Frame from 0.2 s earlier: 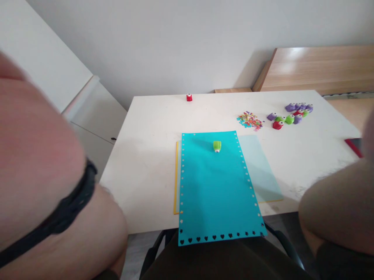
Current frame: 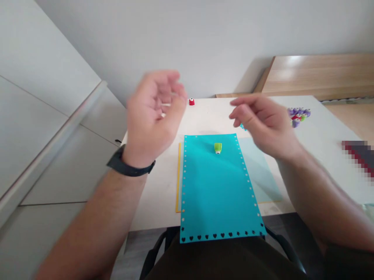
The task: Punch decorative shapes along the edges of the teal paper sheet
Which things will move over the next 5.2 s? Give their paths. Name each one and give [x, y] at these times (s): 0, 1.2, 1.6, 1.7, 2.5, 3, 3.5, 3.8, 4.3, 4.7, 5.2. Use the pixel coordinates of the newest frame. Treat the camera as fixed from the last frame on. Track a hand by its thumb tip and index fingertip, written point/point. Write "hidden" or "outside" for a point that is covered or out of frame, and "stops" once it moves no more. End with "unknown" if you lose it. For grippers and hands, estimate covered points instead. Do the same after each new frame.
teal paper sheet: [216, 186] [221, 193] [223, 198] stops
green craft punch: [218, 148] [217, 140] [217, 136] [217, 136] [218, 139] [216, 143] stops
left hand: [185, 102]/[180, 84] [200, 142]/[197, 141] [205, 147]/[204, 148] [205, 147]/[204, 149] stops
right hand: [243, 110]/[234, 106] [217, 146]/[215, 138] [219, 143]/[216, 128] [219, 143]/[216, 128] [220, 145]/[215, 133] [217, 149]/[212, 137] [215, 150]/[212, 141] [215, 150]/[213, 142] [214, 149]/[213, 143] [213, 148]/[212, 143] [214, 148]/[213, 140]

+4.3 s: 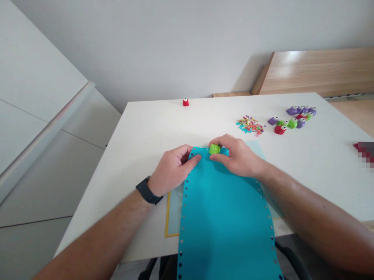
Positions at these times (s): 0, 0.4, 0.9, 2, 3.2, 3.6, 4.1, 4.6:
right hand: [212, 157]/[210, 150] [210, 155]/[209, 150] [212, 156]/[209, 146] [215, 155]/[212, 148] [213, 153]/[212, 147] [214, 154]/[211, 146] [218, 152]/[215, 144] [218, 154]/[215, 146]

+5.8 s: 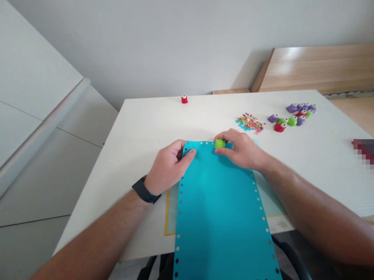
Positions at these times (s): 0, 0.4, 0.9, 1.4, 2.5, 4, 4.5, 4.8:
teal paper sheet: [219, 209] [220, 208] [217, 207] [216, 206] [215, 206] [213, 204] [209, 204] [208, 204]
left hand: [198, 151]/[193, 155] [197, 151]/[193, 154] [195, 150]/[191, 153] [194, 149]/[191, 150] [194, 149]/[191, 150] [191, 147]/[189, 150] [189, 145]/[186, 150] [188, 145]/[185, 148]

